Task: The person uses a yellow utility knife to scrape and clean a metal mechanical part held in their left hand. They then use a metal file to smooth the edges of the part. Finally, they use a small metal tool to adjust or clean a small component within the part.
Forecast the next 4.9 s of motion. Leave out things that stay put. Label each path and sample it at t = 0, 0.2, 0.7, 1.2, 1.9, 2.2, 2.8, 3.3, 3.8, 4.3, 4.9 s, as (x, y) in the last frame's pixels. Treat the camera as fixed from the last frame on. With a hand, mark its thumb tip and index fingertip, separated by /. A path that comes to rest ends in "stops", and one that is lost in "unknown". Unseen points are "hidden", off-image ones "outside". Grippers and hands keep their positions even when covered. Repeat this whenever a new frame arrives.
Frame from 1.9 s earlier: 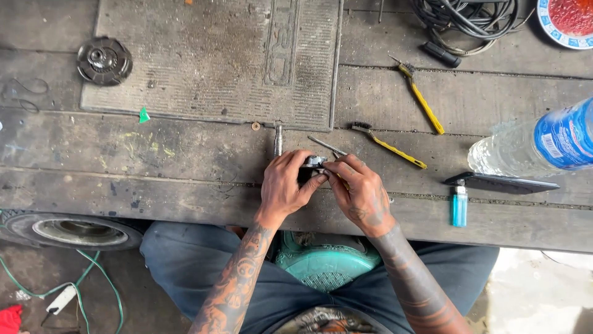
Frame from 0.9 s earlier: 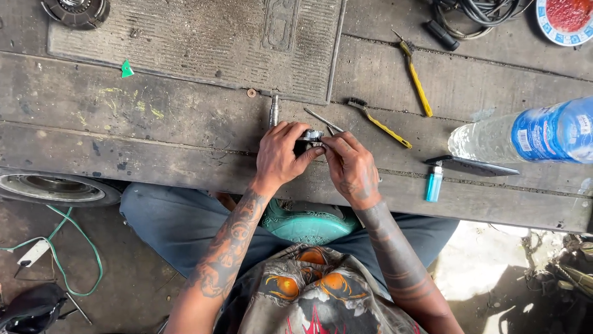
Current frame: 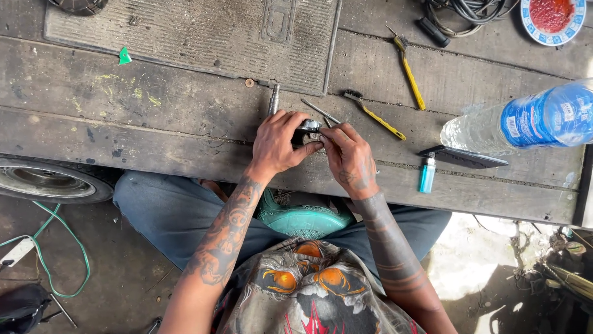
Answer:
left hand: (326, 148)/(310, 120) (325, 147)/(310, 119) (321, 140)/(308, 119) (326, 153)/(312, 125) (326, 148)/(314, 127) (327, 149)/(315, 130) (314, 134)/(307, 118) (320, 142)/(309, 118) stops
right hand: (323, 137)/(318, 132) (321, 137)/(317, 132) (322, 132)/(317, 129) (328, 141)/(326, 137) (329, 141)/(321, 136) (337, 142)/(334, 134) (325, 140)/(320, 133) (322, 137)/(318, 134) (323, 135)/(318, 132) (326, 142)/(322, 136) (323, 134)/(319, 130)

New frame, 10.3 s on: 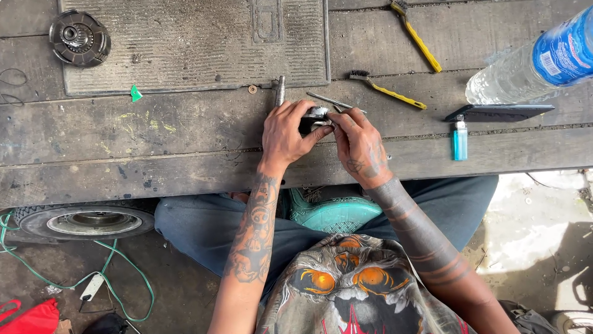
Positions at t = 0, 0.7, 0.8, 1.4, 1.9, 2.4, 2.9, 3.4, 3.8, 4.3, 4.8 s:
metal arm part with threaded shaft and ring end: (308, 118) (307, 117) (307, 117) (312, 117) (313, 117) (312, 119) (311, 117) (306, 125) (302, 153) (302, 153) (291, 145)
yellow utility knife: hidden hidden hidden (384, 99) (386, 97) (387, 95) (391, 137) (395, 178) hidden hidden hidden
left hand: (334, 130)/(316, 107) (331, 133)/(316, 106) (327, 130)/(317, 106) (311, 112)/(318, 109) (312, 112)/(319, 110) (311, 112)/(319, 112) (313, 111)/(318, 109) (316, 133)/(312, 117) (315, 161)/(310, 144) (318, 161)/(308, 146) (307, 154)/(299, 140)
right hand: (337, 125)/(329, 118) (337, 111)/(335, 109) (335, 111)/(335, 109) (327, 112)/(331, 112) (329, 107)/(330, 112) (327, 119)/(322, 114) (340, 103)/(341, 105) (384, 139)/(380, 146) (339, 156)/(341, 150) (326, 149)/(335, 144) (320, 147)/(327, 144)

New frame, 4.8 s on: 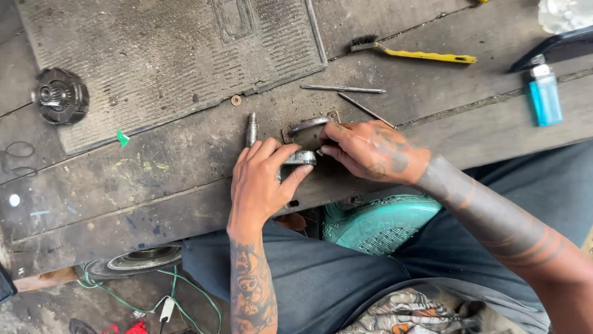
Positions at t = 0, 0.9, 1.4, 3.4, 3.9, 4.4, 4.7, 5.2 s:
metal arm part with threaded shaft and ring end: (287, 161) (246, 195) (261, 199) outside outside outside hidden hidden
yellow utility knife: hidden (357, 190) (394, 239) outside outside outside outside hidden
left hand: (311, 168)/(298, 151) (251, 207)/(262, 181) (269, 205)/(271, 180) outside unknown
right hand: (327, 154)/(336, 147) (351, 173)/(339, 159) (386, 204)/(376, 191) outside outside unknown

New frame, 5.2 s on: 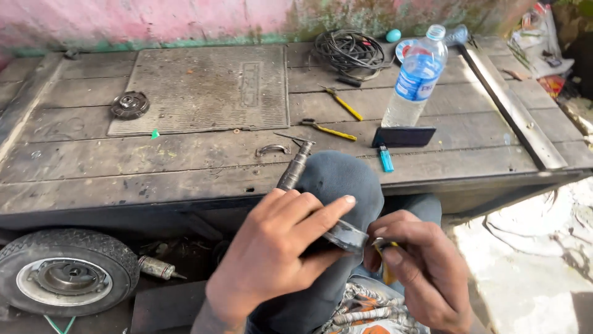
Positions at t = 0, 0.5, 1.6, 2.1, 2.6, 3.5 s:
metal arm part with threaded shaft and ring end: (322, 228) (347, 218) (329, 224) (330, 224) (328, 225) (333, 225)
yellow utility knife: (388, 261) (434, 250) hidden hidden hidden (419, 243)
left hand: (349, 248)/(350, 197) (373, 238)/(375, 195) (354, 236)/(349, 203) (353, 237)/(350, 204) (353, 238)/(347, 205) (360, 236)/(353, 202)
right hand: (397, 253)/(386, 238) (422, 246)/(414, 240) unknown

